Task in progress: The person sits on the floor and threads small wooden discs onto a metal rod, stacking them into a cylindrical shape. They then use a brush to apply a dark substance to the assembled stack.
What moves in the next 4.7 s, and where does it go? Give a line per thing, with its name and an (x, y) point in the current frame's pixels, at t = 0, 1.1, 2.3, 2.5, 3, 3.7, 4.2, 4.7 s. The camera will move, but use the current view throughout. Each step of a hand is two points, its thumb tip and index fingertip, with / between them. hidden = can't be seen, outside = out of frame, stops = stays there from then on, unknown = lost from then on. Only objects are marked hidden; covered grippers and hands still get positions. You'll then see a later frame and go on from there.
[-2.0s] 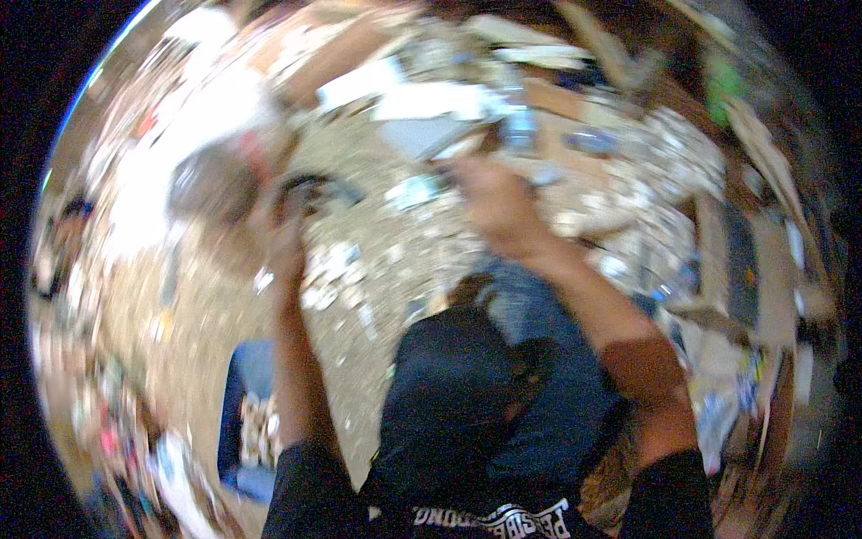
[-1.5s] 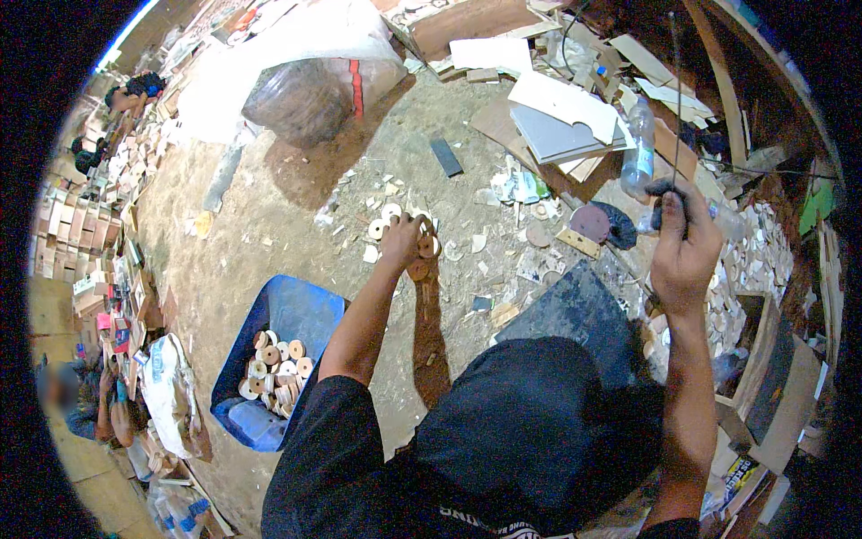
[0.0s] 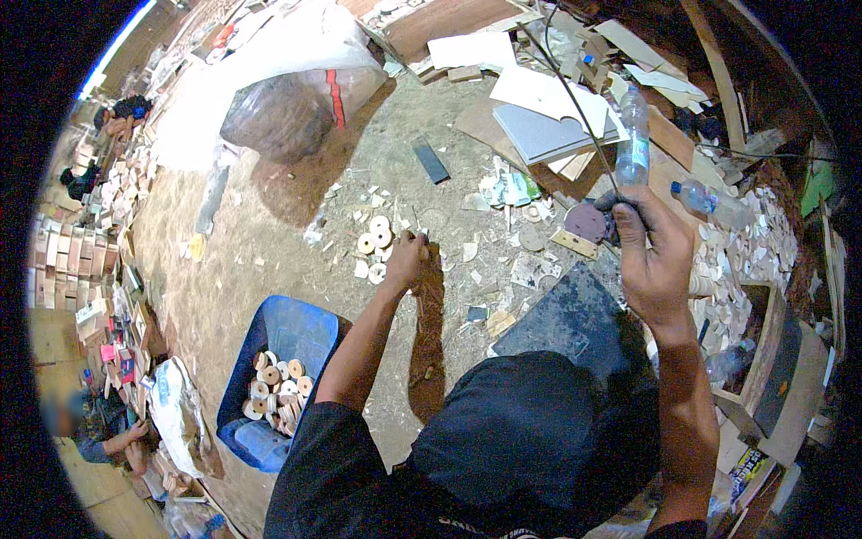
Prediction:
metal rod with threaded wooden discs: (609, 175) (598, 179) (587, 185) (584, 189) (571, 190) (489, 239) (492, 240) (609, 300)
handful of wooden discs: (416, 247) (375, 265) (370, 250) (377, 238) (379, 227) (330, 217) (333, 218) (370, 242)
left hand: (422, 252)/(423, 238) (381, 273)/(377, 258) (380, 255)/(371, 249) (381, 244)/(371, 234) (393, 233)/(385, 224) (318, 225)/(335, 181) (330, 224)/(347, 181) (403, 269)/(402, 214)
right hand: (615, 204)/(610, 202) (613, 219)/(606, 214) (604, 218)/(598, 219) (601, 219)/(596, 218) (590, 227)/(588, 217) (515, 257)/(505, 243) (519, 259)/(504, 243) (505, 275)/(499, 259)

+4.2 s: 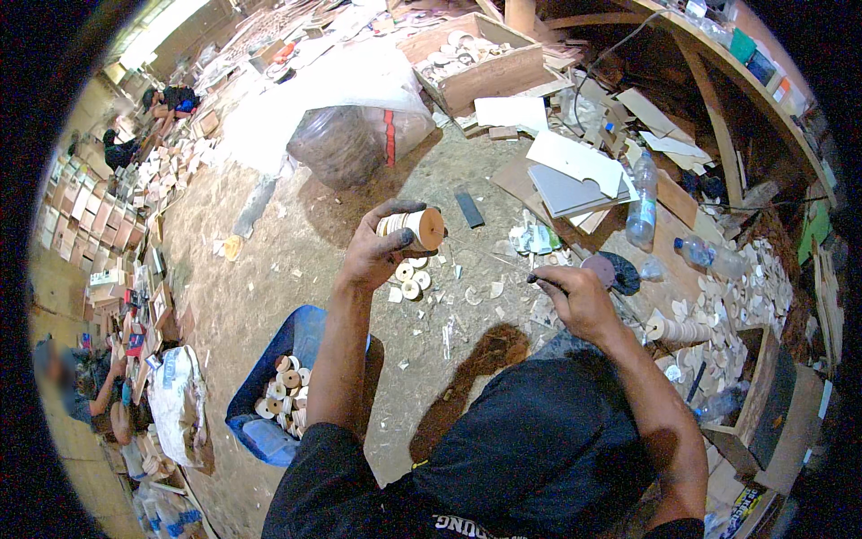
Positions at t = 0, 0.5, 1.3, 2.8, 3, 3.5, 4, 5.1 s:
metal rod with threaded wooden discs: (525, 269) (615, 322) (621, 328) (594, 233) (582, 240) (569, 240) (560, 249) (549, 261)
handful of wooden discs: (412, 229) (441, 250) (475, 264) hidden hidden hidden hidden hidden
handful of wooden discs: (411, 278) (411, 278) hidden (393, 279) (387, 277) (392, 264) (401, 267) (414, 270)
left hand: (405, 234)/(418, 206) (460, 278)/(464, 236) (471, 227)/(473, 203) (410, 282)/(390, 273) (404, 285)/(382, 271) (404, 267)/(391, 258) (408, 269)/(397, 259) (421, 280)/(422, 266)
right hand: (545, 287)/(535, 273) (534, 298)/(529, 285) (538, 300)/(533, 288) (605, 262)/(606, 253) (593, 266)/(596, 256) (581, 267)/(587, 259) (579, 267)/(581, 259) (565, 272)/(568, 266)

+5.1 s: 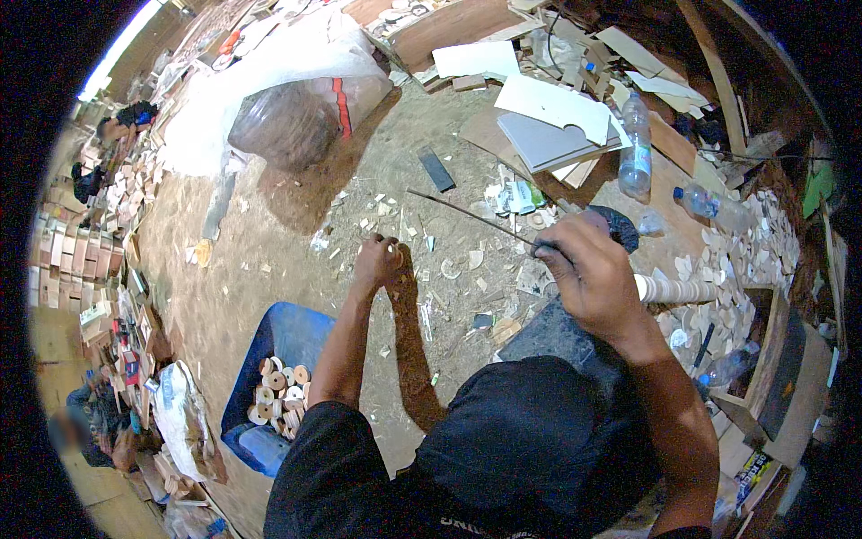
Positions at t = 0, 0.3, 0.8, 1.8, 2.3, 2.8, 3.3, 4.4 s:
metal rod with threaded wooden discs: (523, 240) (522, 239) (518, 240) (609, 313) (623, 328) (637, 346) (646, 342) (648, 357)
handful of wooden discs: (387, 245) (384, 246) (364, 242) (354, 228) (361, 247) (365, 250) (367, 256) (349, 231)
left hand: (395, 255)/(394, 240) (397, 260)/(391, 240) (373, 251)/(364, 234) (348, 239)/(357, 202) (355, 264)/(372, 209) (391, 288)/(399, 231) (361, 229)/(398, 215) (388, 208)/(380, 211)
right hand: (544, 252)/(548, 244) (542, 256)/(544, 243) (541, 257)/(541, 245) (505, 273)/(502, 262) (512, 289)/(508, 277) (522, 303)/(518, 290) (530, 297)/(523, 283) (528, 304)/(523, 284)

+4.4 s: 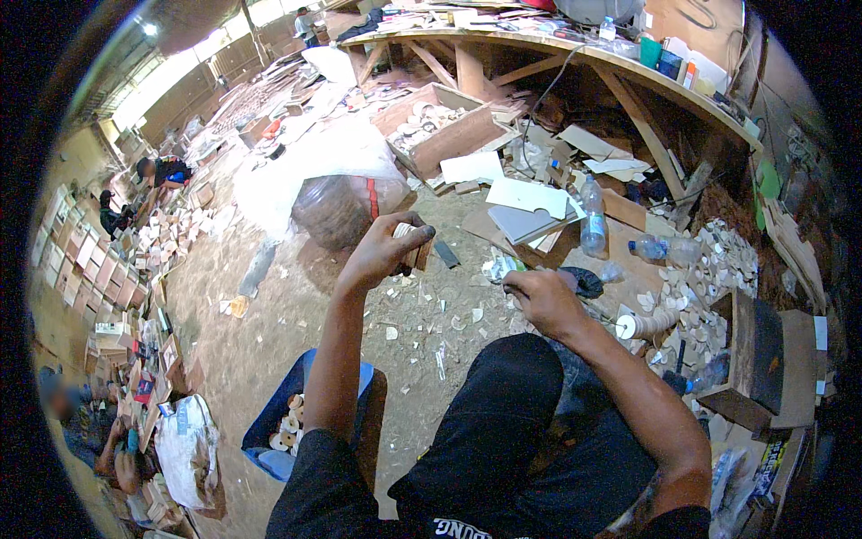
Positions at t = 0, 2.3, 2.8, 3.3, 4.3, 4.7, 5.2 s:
metal rod with threaded wooden discs: (595, 317) hidden (706, 399) (695, 328) (694, 339) (696, 336) (681, 322)
paintbrush with red-tipped handle: hidden (709, 444) (709, 444) (709, 444) (680, 410) (715, 387) (681, 406)
right hand: (510, 294)/(506, 285) (798, 341)/(797, 334) (815, 339)/(813, 331) (776, 338)/(772, 326) (682, 402)/(680, 407) (727, 408)/(721, 402) (680, 403)/(681, 414)

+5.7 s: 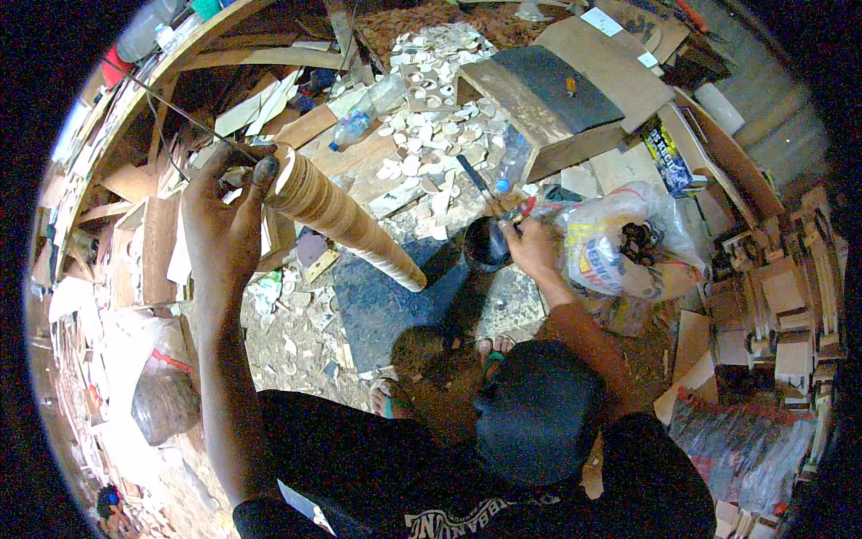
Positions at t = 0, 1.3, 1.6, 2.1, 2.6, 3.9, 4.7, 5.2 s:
metal rod with threaded wooden discs: (337, 218) (332, 215) (341, 210) (308, 225) (302, 235) (295, 254) stops
paintbrush with red-tipped handle: (509, 221) (517, 223) (438, 144) (394, 210) (421, 248) (456, 276) (376, 231) (389, 247)
left hand: (270, 164)/(267, 154) (268, 153)/(258, 158) (277, 144)/(269, 147) (227, 179)/(224, 177) (211, 194)/(211, 199) (207, 211)/(206, 223) stops
right hand: (500, 225)/(514, 229) (518, 216)/(522, 211) (457, 164)/(448, 142) (383, 239)/(381, 218) (406, 263)/(409, 250) (438, 281)/(441, 268) (366, 255)/(362, 235) (378, 269)/(380, 254)

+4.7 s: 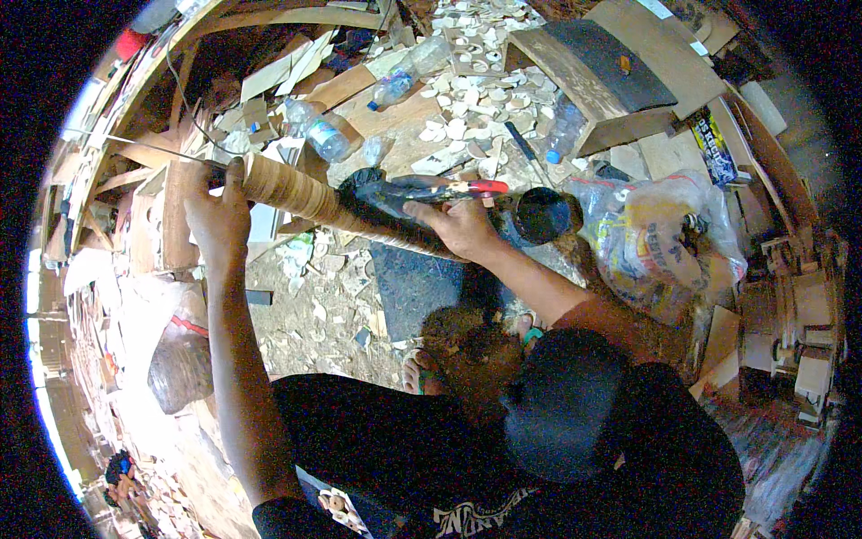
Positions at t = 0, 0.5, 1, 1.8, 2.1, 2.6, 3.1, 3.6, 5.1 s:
paintbrush with red-tipped handle: (424, 193) (435, 212) (572, 213) (558, 203) (568, 202) (478, 233) (486, 240) (502, 246) (498, 254)
left hand: (239, 160)/(231, 174) (235, 165)/(230, 181) (234, 168)/(231, 172) (240, 154)/(241, 162) (238, 155)/(239, 161) (235, 161)/(233, 172) (230, 176)/(230, 188) (232, 167)/(229, 186) (239, 162)/(229, 177)
right hand: (414, 218)/(409, 197) (423, 234)/(426, 218) (560, 223)/(561, 215) (550, 210)/(567, 217) (558, 207)/(567, 210) (464, 245)/(466, 225) (475, 246)/(473, 230) (490, 245)/(491, 232) (478, 257)/(479, 243)

